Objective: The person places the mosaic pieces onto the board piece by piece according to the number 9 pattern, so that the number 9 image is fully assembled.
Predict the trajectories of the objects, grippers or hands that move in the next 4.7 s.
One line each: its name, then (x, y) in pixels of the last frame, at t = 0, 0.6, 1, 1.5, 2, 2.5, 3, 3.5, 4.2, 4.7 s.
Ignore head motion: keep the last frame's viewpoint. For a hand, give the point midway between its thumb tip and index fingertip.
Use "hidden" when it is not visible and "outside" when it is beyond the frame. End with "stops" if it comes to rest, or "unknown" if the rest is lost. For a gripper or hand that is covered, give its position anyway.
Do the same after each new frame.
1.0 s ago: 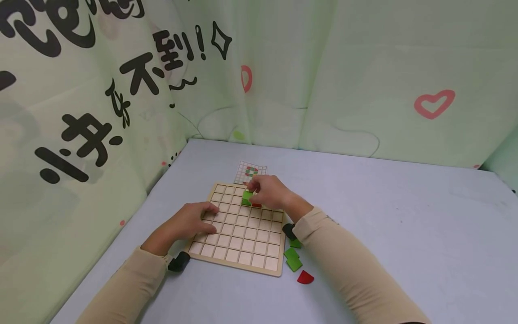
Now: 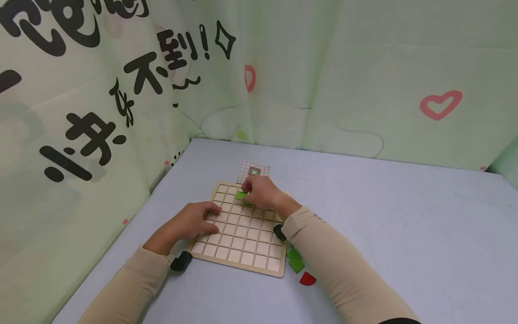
green square tile: (240, 195) (238, 197) (238, 197) (237, 203) (237, 206) stops
right hand: (250, 194) (248, 195) (247, 195) (248, 201) (247, 204) (246, 205) (245, 205) (247, 201) (268, 191) (287, 193)

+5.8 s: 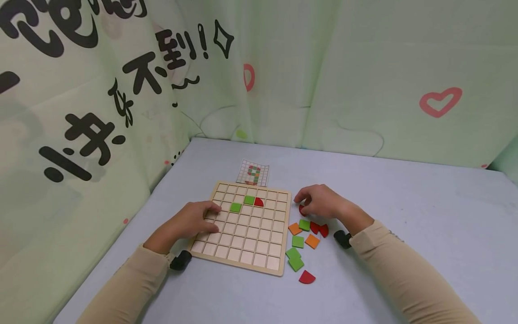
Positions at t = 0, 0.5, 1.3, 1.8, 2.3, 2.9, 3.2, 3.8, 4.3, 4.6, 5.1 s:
red quarter-circle tile: (303, 211) (302, 211) (299, 209) (299, 209) (296, 207) (280, 199) (268, 195) (248, 193) (243, 193) (241, 194) (240, 198)
right hand: (304, 206) (306, 207) (305, 205) (304, 206) (303, 205) (286, 199) (275, 194) (256, 192) (251, 192) stops

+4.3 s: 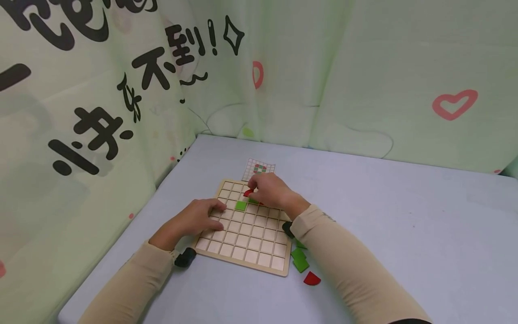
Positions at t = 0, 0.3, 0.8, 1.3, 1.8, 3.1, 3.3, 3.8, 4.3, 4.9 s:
right hand: (256, 191) (255, 193) (254, 195) (252, 195) (252, 196) (258, 193) (262, 193) (282, 193) (303, 196) (317, 205)

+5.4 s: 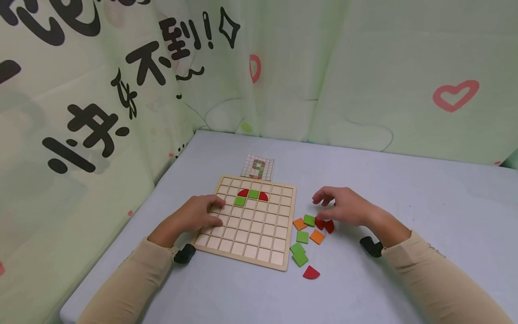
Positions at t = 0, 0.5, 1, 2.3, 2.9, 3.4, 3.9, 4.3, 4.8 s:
green square tile: (309, 220) (309, 220) (309, 218) (299, 209) (277, 206) (266, 203) (263, 203) stops
right hand: (321, 207) (318, 217) (316, 218) (306, 209) (284, 205) (274, 202) stops

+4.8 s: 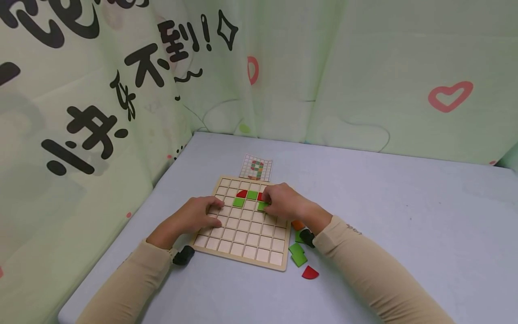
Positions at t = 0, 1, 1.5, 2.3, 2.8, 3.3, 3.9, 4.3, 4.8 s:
right hand: (270, 205) (268, 206) (267, 207) (267, 208) (265, 207) (282, 206) (299, 217) stops

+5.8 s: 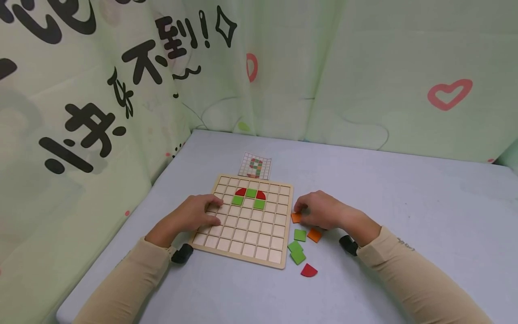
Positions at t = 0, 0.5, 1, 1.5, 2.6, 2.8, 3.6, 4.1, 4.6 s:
orange square tile: (296, 218) (296, 217) (296, 215) (288, 210) (267, 209) (266, 211) (260, 214) (258, 215) (256, 213)
right hand: (303, 215) (303, 214) (302, 213) (293, 210) (274, 208) (272, 210) (268, 214) stops

